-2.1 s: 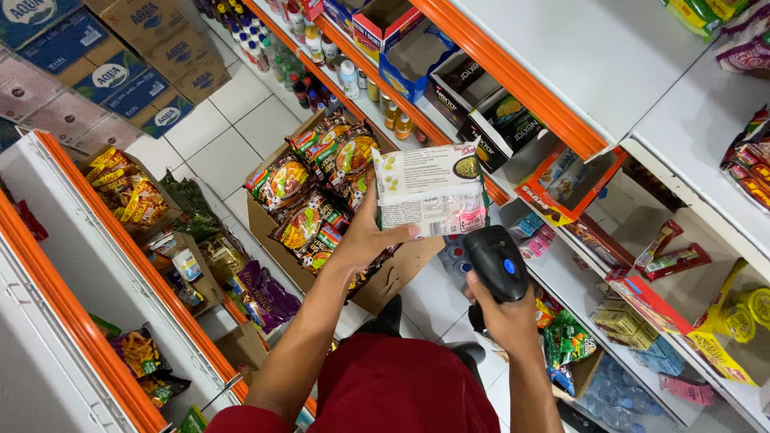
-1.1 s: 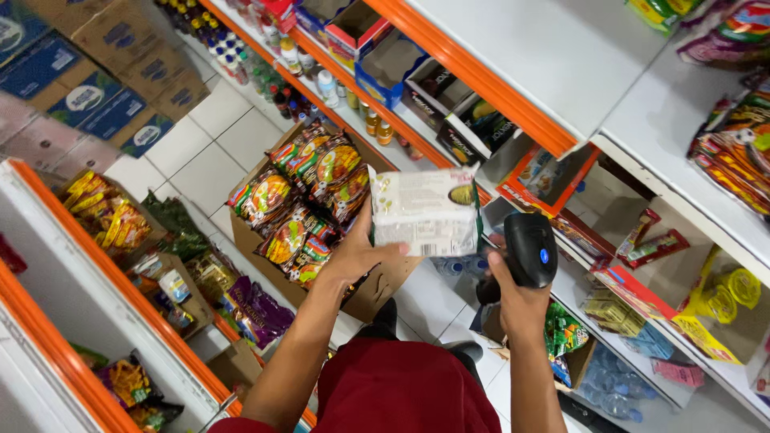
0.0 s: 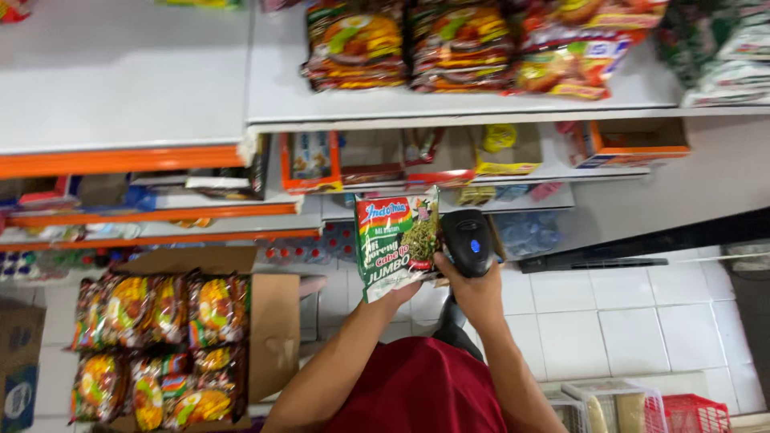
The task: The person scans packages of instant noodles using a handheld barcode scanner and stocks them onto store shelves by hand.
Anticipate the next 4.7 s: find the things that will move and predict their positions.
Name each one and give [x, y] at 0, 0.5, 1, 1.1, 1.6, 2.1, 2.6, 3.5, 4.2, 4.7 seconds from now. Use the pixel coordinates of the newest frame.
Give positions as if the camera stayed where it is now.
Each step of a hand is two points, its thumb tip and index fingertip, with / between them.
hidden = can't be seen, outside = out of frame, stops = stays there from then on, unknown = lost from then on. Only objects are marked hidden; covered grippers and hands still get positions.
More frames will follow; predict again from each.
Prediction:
black handheld barcode scanner: [467, 243] [650, 232] outside outside outside outside outside [582, 228] [329, 293] [299, 321]
green and white Indomie Jumbo noodle pack: [398, 243] [546, 216] [751, 84] [767, 62] outside outside outside outside hidden hidden
dark brown Indomie noodle pack: [199, 403] [199, 403] [199, 403] [199, 403] [199, 403] [199, 403] [199, 403] [199, 403] [199, 403] [261, 375]
left hand: [404, 233]/[422, 224] [514, 205]/[510, 185] outside/[758, 60] outside outside outside outside [567, 224]/[566, 218] [235, 393]/[239, 388] [254, 370]/[223, 384]
right hand: [437, 260]/[450, 241] [604, 236]/[622, 221] outside outside outside outside [753, 154]/outside [560, 237]/[566, 225] [325, 318]/[327, 310] [298, 345]/[301, 334]

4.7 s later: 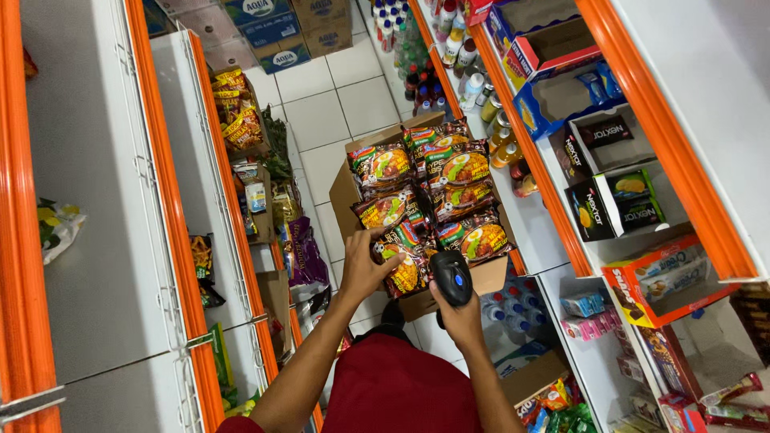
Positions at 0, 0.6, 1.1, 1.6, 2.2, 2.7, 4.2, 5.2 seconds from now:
black handheld barcode scanner: [451, 278] [507, 249] [509, 248] [533, 248] [516, 278] [480, 286] [559, 292] [570, 350]
dark brown Indomie noodle pack: [403, 265] [431, 253] [427, 216] [459, 222] [454, 201] [461, 205] [478, 258] [492, 295]
left hand: [403, 256]/[382, 232] [434, 292]/[427, 227] [420, 227]/[431, 222] [435, 230]/[442, 222] [435, 215]/[441, 211] [441, 218]/[446, 210] [441, 253]/[449, 230] [481, 310]/[499, 300]
right hand: [432, 286]/[437, 282] [469, 254]/[489, 240] [480, 252]/[496, 235] [494, 258]/[513, 240] [489, 282]/[489, 276] [452, 294]/[459, 297] [512, 287]/[534, 282] [531, 341]/[544, 337]

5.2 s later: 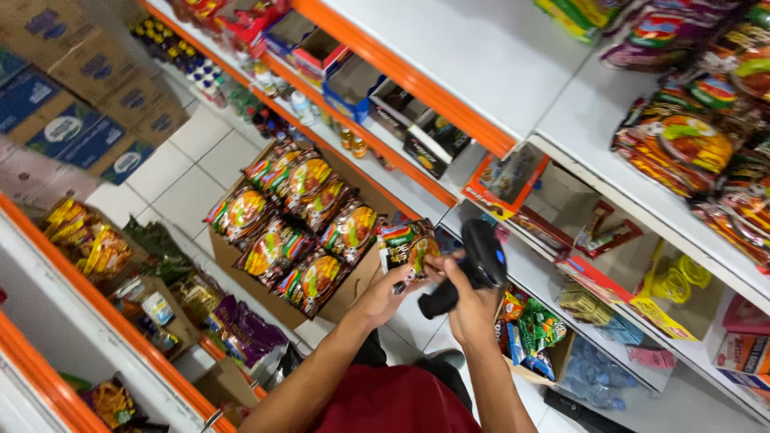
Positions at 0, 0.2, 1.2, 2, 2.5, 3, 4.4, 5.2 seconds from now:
black handheld barcode scanner: [480, 255] [543, 279] outside outside outside outside [595, 262] [387, 246]
dark brown Indomie noodle pack: [409, 249] [458, 260] [716, 389] outside [721, 324] [673, 152] [686, 125] hidden
left hand: [407, 267]/[421, 250] [435, 268]/[452, 251] [689, 339]/[700, 348] outside [751, 392]/[719, 291] [642, 179]/[661, 110] [469, 248]/[470, 243] [302, 210]/[281, 202]
right hand: [450, 266]/[459, 257] [505, 284]/[519, 276] outside outside outside [735, 225]/outside [558, 262]/[570, 247] [369, 259]/[377, 249]

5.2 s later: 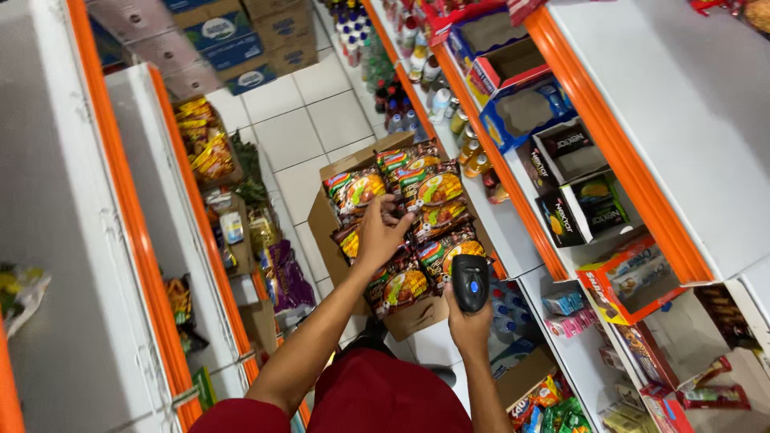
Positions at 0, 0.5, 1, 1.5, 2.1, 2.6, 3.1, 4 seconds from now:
black handheld barcode scanner: [469, 284] [469, 275] [510, 274] [501, 291] [547, 309] [540, 301] [553, 294] [478, 312]
dark brown Indomie noodle pack: [431, 188] [427, 203] [447, 249] [457, 258] [466, 279] [468, 263] [477, 255] [467, 234]
left hand: [410, 213]/[395, 196] [401, 204]/[397, 208] [401, 235]/[404, 231] [459, 269]/[457, 227] [451, 272]/[458, 252] [436, 252]/[445, 245] [445, 252]/[458, 251] [439, 240]/[446, 230]
right hand: [447, 288]/[456, 281] [445, 276]/[452, 276] [473, 279]/[489, 262] [472, 290]/[481, 279] [501, 306]/[526, 300] [492, 297]/[515, 292] [504, 291]/[528, 284] [453, 321]/[454, 324]

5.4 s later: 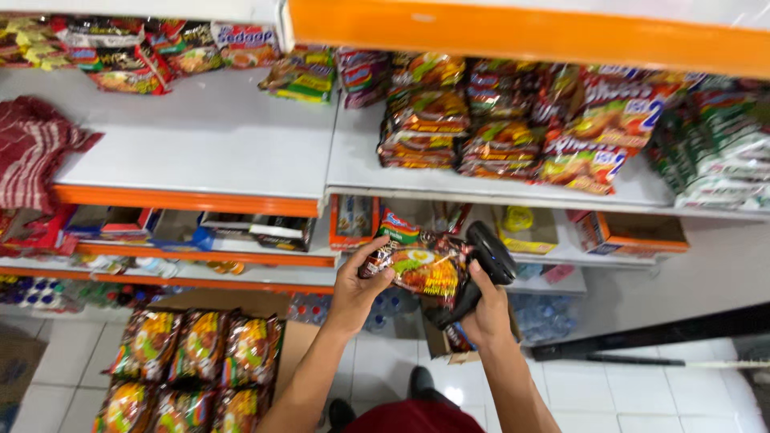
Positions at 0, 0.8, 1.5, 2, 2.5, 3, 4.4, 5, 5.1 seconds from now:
black handheld barcode scanner: [487, 255] [583, 147] [511, 177] [479, 226] [331, 320] [299, 333] [312, 274] [300, 332] [298, 336]
dark brown Indomie noodle pack: [417, 263] [517, 135] [536, 129] stops
dark brown Indomie noodle pack: [149, 342] [149, 342] [149, 342] [149, 342] [149, 342] [149, 342] [228, 326] [221, 316] [223, 315]
left hand: [392, 272]/[389, 239] [511, 156]/[504, 114] [456, 166]/[451, 127] [424, 217]/[422, 204] [262, 365]/[262, 361] [218, 316]/[163, 305] [241, 343]/[217, 323] [228, 335]/[217, 314] [230, 333]/[219, 312]
right hand: [473, 268]/[469, 253] [550, 155]/[571, 146] [523, 190]/[530, 140] [485, 242]/[487, 203] [332, 338]/[327, 316] [294, 350]/[294, 334] [297, 308]/[300, 285] [291, 360]/[297, 354] [289, 365]/[295, 357]

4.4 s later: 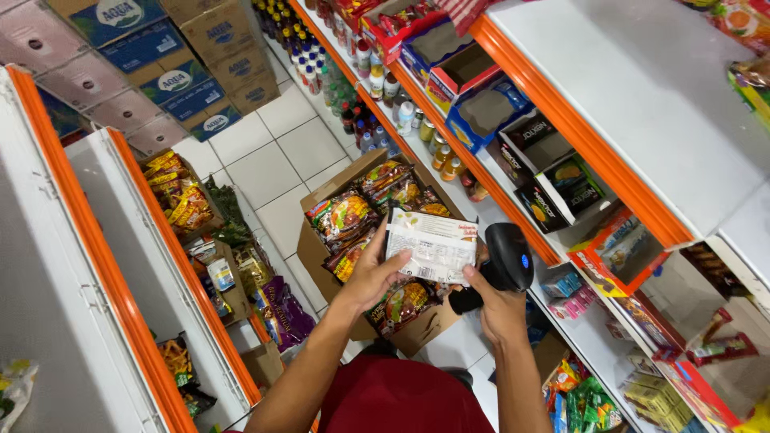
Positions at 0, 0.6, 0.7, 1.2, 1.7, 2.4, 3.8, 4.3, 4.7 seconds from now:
black handheld barcode scanner: [507, 257] [462, 299] [459, 301] [451, 303] [492, 286] [558, 300] outside outside [573, 324]
dark brown Indomie noodle pack: [431, 247] [435, 235] [435, 235] [428, 230] [444, 243] [511, 297] outside outside outside
left hand: [406, 255]/[395, 218] [406, 242]/[406, 213] [408, 241]/[407, 213] [403, 238]/[402, 209] [434, 263]/[422, 223] [466, 287]/[476, 248] outside outside [529, 304]/[528, 298]
right hand: [468, 271]/[484, 253] [439, 313]/[442, 311] [435, 316]/[440, 312] [429, 317]/[433, 320] [455, 292]/[470, 274] [535, 318]/[537, 297] outside outside [547, 329]/[562, 317]

